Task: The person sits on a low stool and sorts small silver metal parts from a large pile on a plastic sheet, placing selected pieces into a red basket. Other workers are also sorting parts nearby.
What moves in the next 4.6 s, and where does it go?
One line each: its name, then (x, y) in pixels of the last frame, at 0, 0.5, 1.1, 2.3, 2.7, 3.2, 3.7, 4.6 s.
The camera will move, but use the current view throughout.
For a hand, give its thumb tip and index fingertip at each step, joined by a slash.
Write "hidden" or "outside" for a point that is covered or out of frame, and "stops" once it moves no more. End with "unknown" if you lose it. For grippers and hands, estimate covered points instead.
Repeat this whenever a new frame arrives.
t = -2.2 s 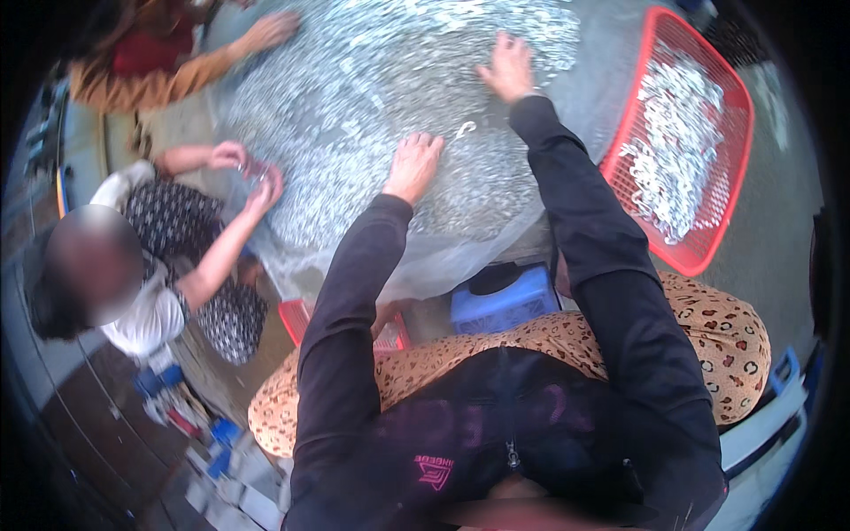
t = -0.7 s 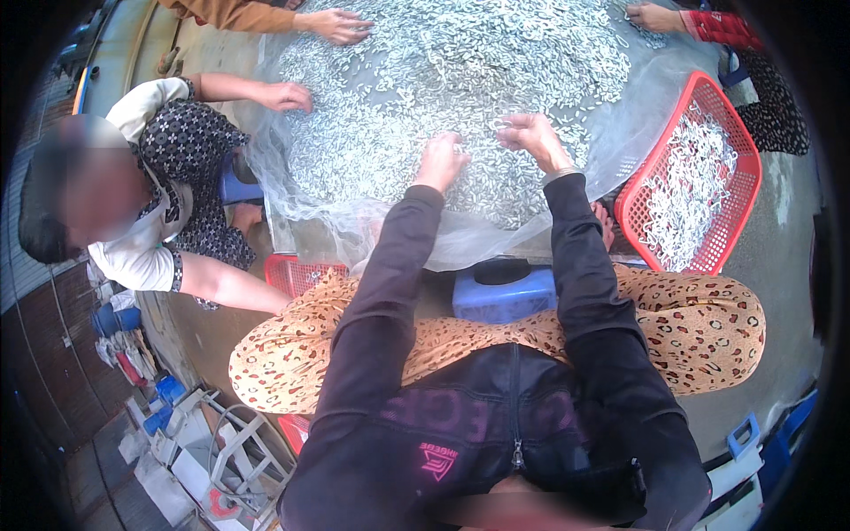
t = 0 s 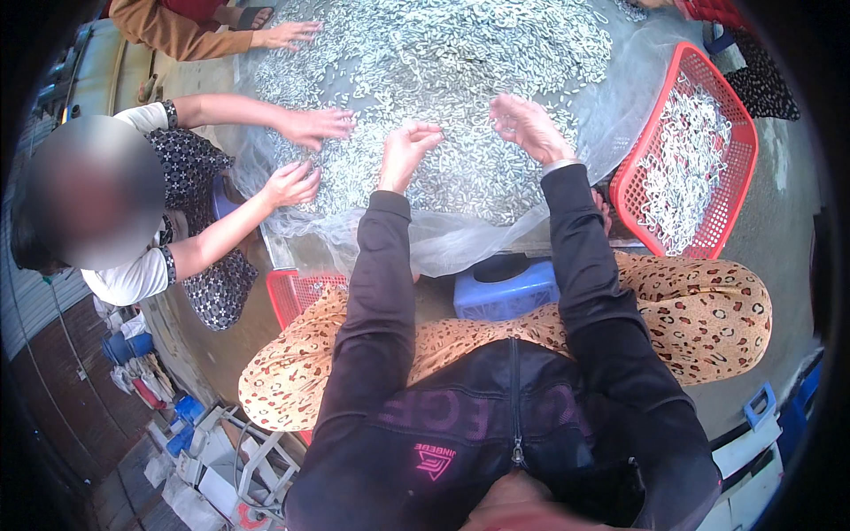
handful of small silver pieces: (502, 123) (468, 114) (501, 111) hidden hidden hidden hidden (548, 101)
small bunch of silver pieces: hidden (419, 151) hidden (369, 173) hidden hidden hidden hidden
left hand: (440, 136)/(437, 130) (419, 130)/(428, 137) (438, 152)/(440, 151) (367, 158)/(368, 160) (415, 164)/(406, 168) (394, 169)/(396, 170) (399, 148)/(399, 156) (421, 171)/(413, 174)
right hand: (502, 97)/(495, 108) (472, 114)/(482, 120) (507, 114)/(491, 101) (494, 124)/(496, 118) (490, 127)/(497, 119) (468, 129)/(474, 119) (493, 96)/(497, 93) (529, 76)/(532, 89)

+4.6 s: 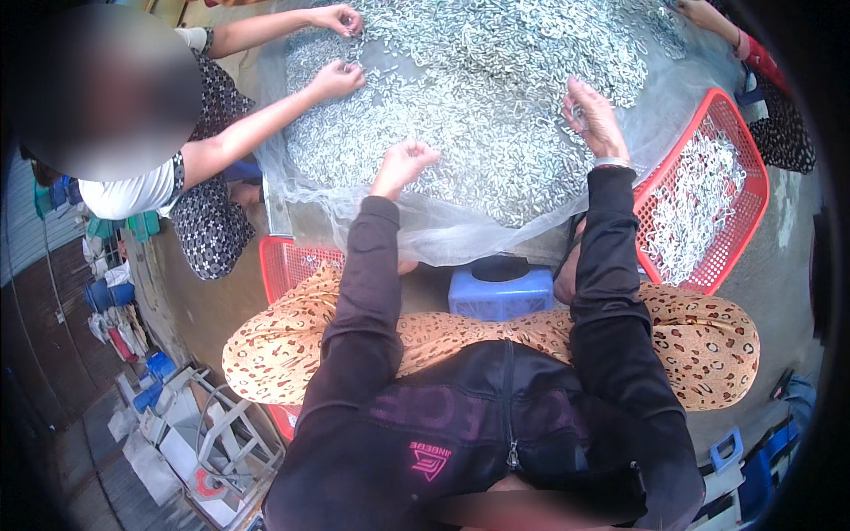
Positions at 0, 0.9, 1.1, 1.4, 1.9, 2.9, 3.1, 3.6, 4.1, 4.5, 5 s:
handful of small silver pieces: (578, 114) (573, 123) (575, 123) (580, 122) hidden hidden (532, 110) (546, 111) (565, 113) (561, 124) (562, 120)
small bunch of silver pieces: hidden hidden hidden hidden hidden (407, 130) (405, 131) (418, 122) (432, 112) (413, 123) (390, 138)
left hand: (438, 158)/(429, 160) (498, 112)/(494, 117) (507, 145)/(498, 138) (496, 98)/(490, 110) (513, 104)/(508, 104) (402, 104)/(408, 110) (413, 113)/(414, 107) (463, 120)/(448, 120) (439, 92)/(445, 95) (480, 121)/(476, 116) (399, 120)/(400, 127)
right hand: (564, 87)/(564, 100) (565, 106)/(566, 109) (542, 130)/(549, 127) (583, 98)/(579, 105) (586, 90)/(579, 95) (504, 126)/(506, 113) (514, 116)/(520, 102) (507, 125)/(506, 120) (569, 89)/(561, 95) (560, 97)/(549, 110) (528, 128)/(537, 126)

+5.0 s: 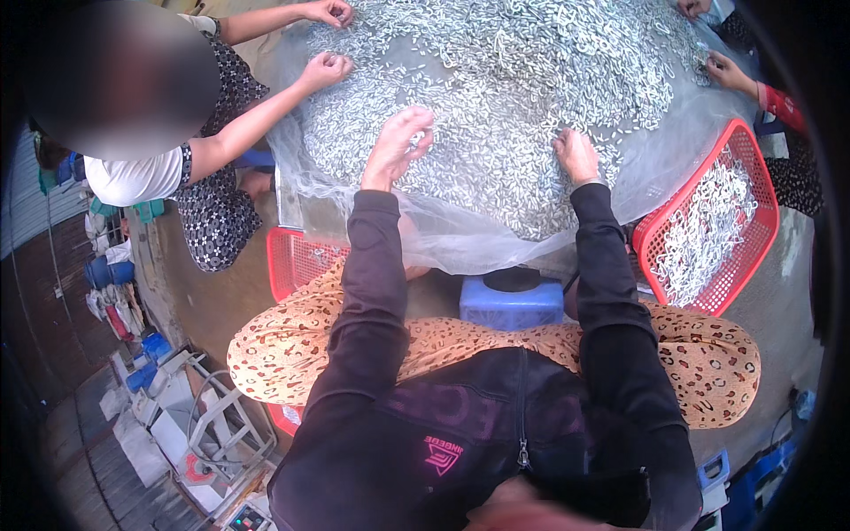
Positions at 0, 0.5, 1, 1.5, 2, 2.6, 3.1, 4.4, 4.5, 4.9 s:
handful of small silver pieces: (596, 139) (597, 135) (611, 138) (607, 142) (592, 138) (717, 221) hidden hidden hidden hidden
small bunch of silver pieces: (417, 138) (444, 127) (474, 117) hidden hidden hidden hidden hidden hidden hidden
left hand: (429, 120)/(429, 127) (448, 149)/(438, 151) (485, 93)/(490, 105) (533, 123)/(531, 121) (495, 89)/(493, 87) (593, 133)/(591, 129) (541, 180)/(551, 175) (437, 122)/(450, 115) (446, 119)/(462, 111) (492, 139)/(497, 135)
right hand: (555, 140)/(563, 139) (592, 104)/(586, 118) (621, 115)/(602, 106) (627, 128)/(606, 106) (617, 120)/(584, 100) (723, 211)/(724, 199) (653, 123)/(666, 109) (552, 161)/(549, 142) (545, 161)/(544, 144) (558, 145)/(562, 129)

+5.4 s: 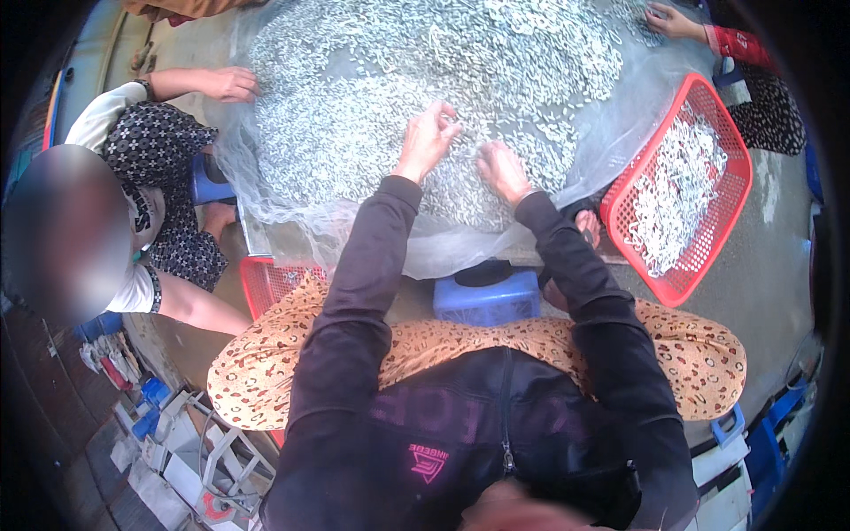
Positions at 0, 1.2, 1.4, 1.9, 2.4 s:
left hand: (457, 129)/(452, 117) (508, 143)/(492, 143) (500, 151)/(488, 138) (482, 147)/(487, 132) (483, 141)/(473, 136)
right hand: (480, 163)/(481, 149) (542, 141)/(545, 127) (538, 169)/(546, 143) (545, 124)/(547, 114) (522, 155)/(525, 138)

